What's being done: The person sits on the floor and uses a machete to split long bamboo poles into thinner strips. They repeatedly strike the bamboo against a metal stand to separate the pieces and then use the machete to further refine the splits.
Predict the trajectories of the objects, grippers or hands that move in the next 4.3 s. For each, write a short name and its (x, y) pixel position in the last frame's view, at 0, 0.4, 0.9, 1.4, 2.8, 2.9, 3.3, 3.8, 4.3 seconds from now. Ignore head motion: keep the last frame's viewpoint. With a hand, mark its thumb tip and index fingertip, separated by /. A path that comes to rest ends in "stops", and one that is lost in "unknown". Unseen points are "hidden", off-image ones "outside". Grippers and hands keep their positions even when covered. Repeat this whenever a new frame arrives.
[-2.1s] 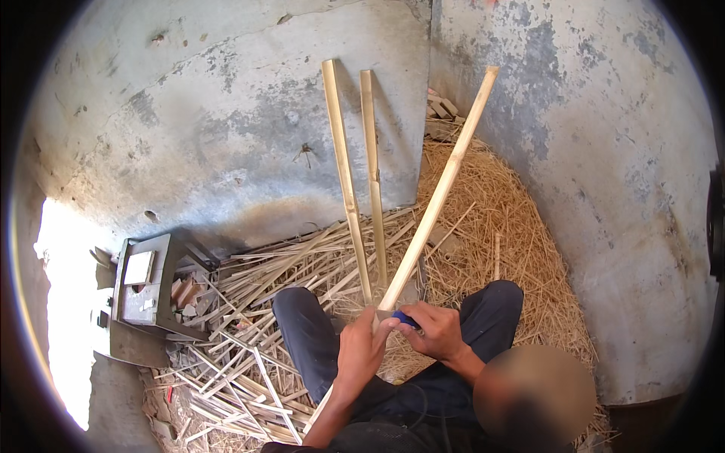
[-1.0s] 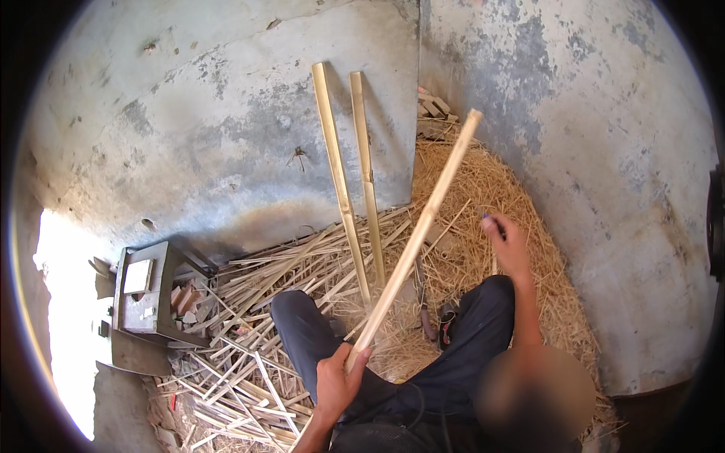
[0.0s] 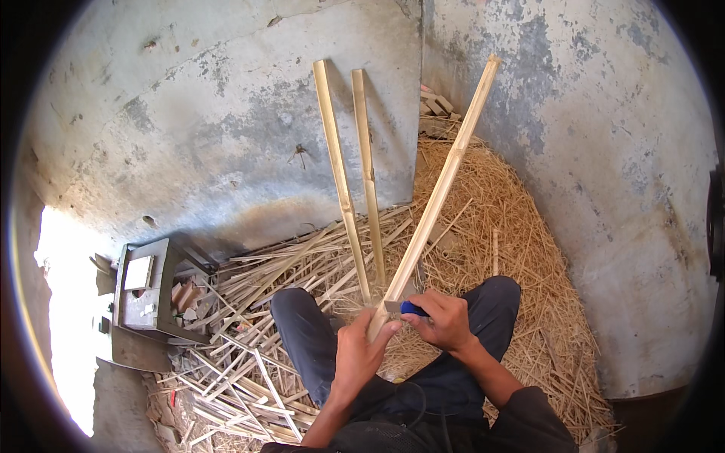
long split bamboo strip: (412, 256) (412, 252) (405, 283) (398, 289) (410, 248) (410, 251) (405, 267) (392, 284) (400, 262)
small blue-handled knife: (409, 308) (408, 305) (461, 229) (472, 223) (407, 291) (408, 291) (438, 243) (438, 227) (433, 242)
left hand: (398, 321)/(383, 322) (392, 317)/(380, 326) (376, 349)/(365, 361) (370, 357)/(365, 371) (383, 317)/(380, 323) (382, 318)/(379, 324) (374, 334)/(370, 343) (360, 348)/(357, 359) (377, 305)/(380, 286)
right hand: (403, 316)/(411, 301) (404, 313)/(413, 298) (454, 231)/(460, 219) (459, 223)/(448, 219) (404, 301)/(412, 287) (404, 299)/(414, 285) (432, 248)/(443, 237) (432, 232)/(443, 222) (425, 252)/(439, 238)

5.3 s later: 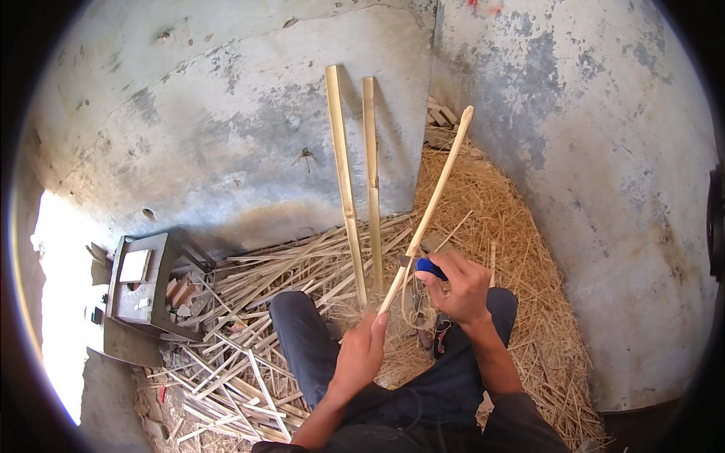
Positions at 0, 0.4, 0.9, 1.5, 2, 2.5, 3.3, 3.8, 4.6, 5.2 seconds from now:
long split bamboo strip: (397, 283) (392, 287) (384, 284) (406, 284) (365, 299) (408, 287) (421, 279) (406, 297) (414, 309) (408, 294)
small blue-handled knife: (425, 265) (419, 268) (462, 252) (451, 276) (525, 228) (474, 283) (465, 288) (504, 249) (512, 234) (460, 292)
left hand: (383, 318)/(381, 327) (380, 319)/(377, 332) (369, 323)/(370, 340) (388, 329)/(380, 342) (356, 340)/(351, 351) (376, 328)/(392, 338) (391, 328)/(388, 312) (381, 345)/(378, 329) (384, 355)/(381, 342) (386, 336)/(384, 325)
right hand: (417, 272)/(431, 261) (421, 268)/(431, 258) (449, 255)/(451, 251) (428, 286)/(441, 271) (519, 229)/(510, 230) (439, 287)/(447, 275) (426, 299)/(440, 285) (485, 252)/(491, 242) (493, 236)/(496, 233) (416, 304)/(429, 289)

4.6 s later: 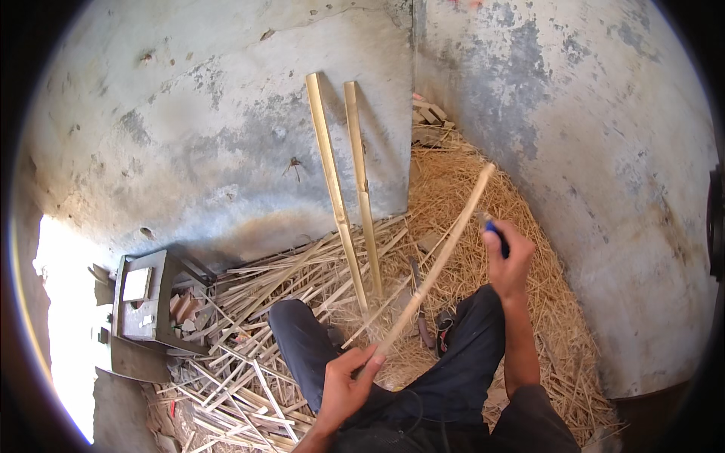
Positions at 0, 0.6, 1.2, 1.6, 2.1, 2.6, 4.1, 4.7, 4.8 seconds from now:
long split bamboo strip: (409, 310) (401, 296) (338, 296) (342, 278) (372, 261) (377, 255) (329, 313) (356, 313) (345, 308)
small blue-handled knife: (494, 231) (415, 305) (434, 250) (405, 336) (406, 368) stops
machete: (420, 308) (420, 308) (420, 308) (420, 308) (417, 297) (414, 297) (453, 213) (488, 212) (490, 220)
left hand: (381, 358)/(378, 345) (381, 340)/(379, 328) (322, 331)/(343, 335) (323, 314)/(345, 317) (343, 303)/(361, 313) (344, 306)/(359, 315) (345, 295)/(337, 287) (372, 320)/(360, 296) (362, 361)/(350, 339)
right hand: (483, 233)/(487, 229) (408, 306)/(422, 290) (433, 255)/(437, 247) (404, 343)/(410, 341) (411, 341)/(419, 328) (412, 342)/(418, 335) (444, 260)/(443, 262) (444, 236)/(454, 239) (452, 231)/(459, 235)

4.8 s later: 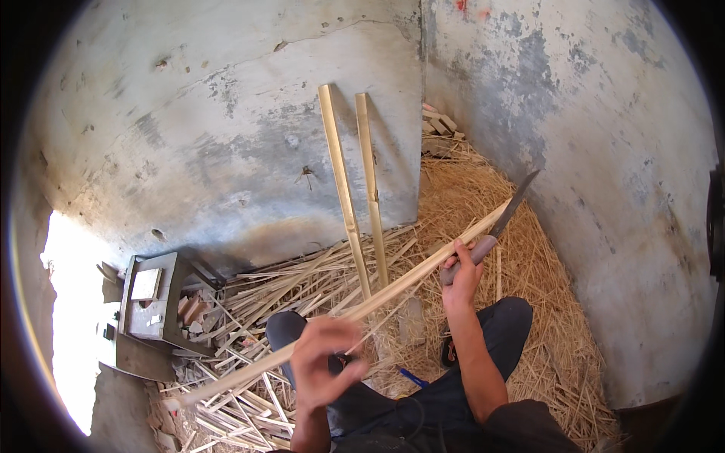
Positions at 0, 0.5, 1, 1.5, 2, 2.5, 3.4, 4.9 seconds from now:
long split bamboo strip: (353, 314) (319, 306) (306, 224) (371, 219) (378, 220) (381, 209) (394, 211) (391, 226)
machete: (496, 230) (480, 257) (444, 284) (437, 282) (421, 270) (421, 262) (428, 249) (412, 293)
left hand: (368, 364)/(356, 342) (257, 306)/(275, 281) (319, 209)/(341, 223) (385, 221)/(400, 244) (397, 225)/(408, 244) (381, 188)/(400, 192) (403, 171)/(409, 182) (392, 188)/(396, 216)
right hand: (459, 241)/(466, 245) (446, 261)/(448, 265) (441, 307)/(433, 310) (415, 333)/(414, 322) (414, 325)/(412, 333) (412, 328)/(412, 331) (410, 327)/(412, 333) (411, 337)/(415, 339)

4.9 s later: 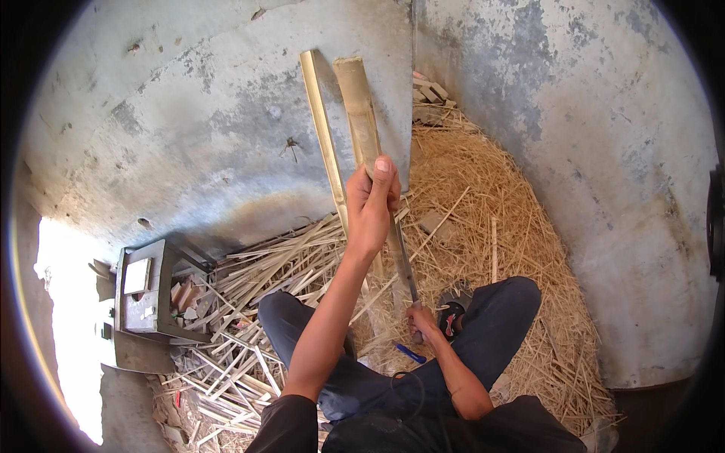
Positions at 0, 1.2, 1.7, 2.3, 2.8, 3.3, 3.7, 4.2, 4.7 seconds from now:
long split bamboo strip: (382, 198) (387, 189) (390, 194) (384, 194) (400, 200) (378, 200) (339, 211) (344, 211) (346, 211)
machete: (410, 281) (425, 265) (430, 262) (432, 265) (429, 265) (419, 263) (415, 257) (392, 259) (396, 268)
left hand: (382, 155)/(387, 186) (394, 178)/(384, 194) (402, 187)/(385, 201) (402, 157)/(386, 206) (423, 177)/(403, 214) (397, 173)/(383, 213) (339, 182)/(340, 226) (348, 176)/(346, 221) (348, 179)/(341, 223)
right hand: (407, 311)/(411, 314) (408, 304)/(412, 307) (413, 303)/(417, 307) (413, 305)/(417, 308) (410, 304)/(415, 307) (403, 308)/(407, 310) (402, 303)/(407, 306) (391, 306)/(393, 310) (393, 308)/(397, 310)

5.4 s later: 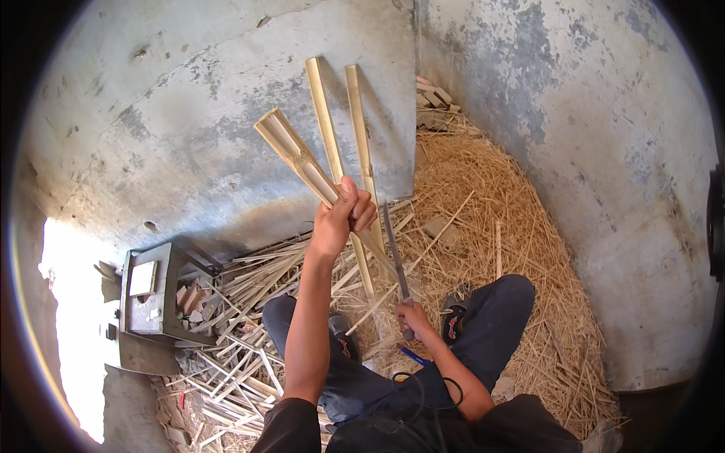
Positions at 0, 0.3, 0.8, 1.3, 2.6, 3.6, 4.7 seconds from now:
long split bamboo strip: (346, 212) (352, 205) (362, 203) (354, 196) (342, 198) (357, 210) (264, 283)
machete: (400, 272) (414, 262) (415, 281) (412, 298) (418, 280) (411, 287) (428, 244)
left hand: (346, 176)/(346, 216) (355, 163)/(357, 207) (370, 163)/(364, 210) (357, 154)/(358, 202) (344, 161)/(343, 200) (366, 178)/(365, 221) (147, 280)/(179, 297)
right hand: (397, 309)/(402, 311) (405, 300)/(410, 302) (408, 314)/(411, 315) (404, 323)/(407, 324) (409, 314)/(412, 316) (404, 317)/(410, 319) (414, 285)/(413, 288)

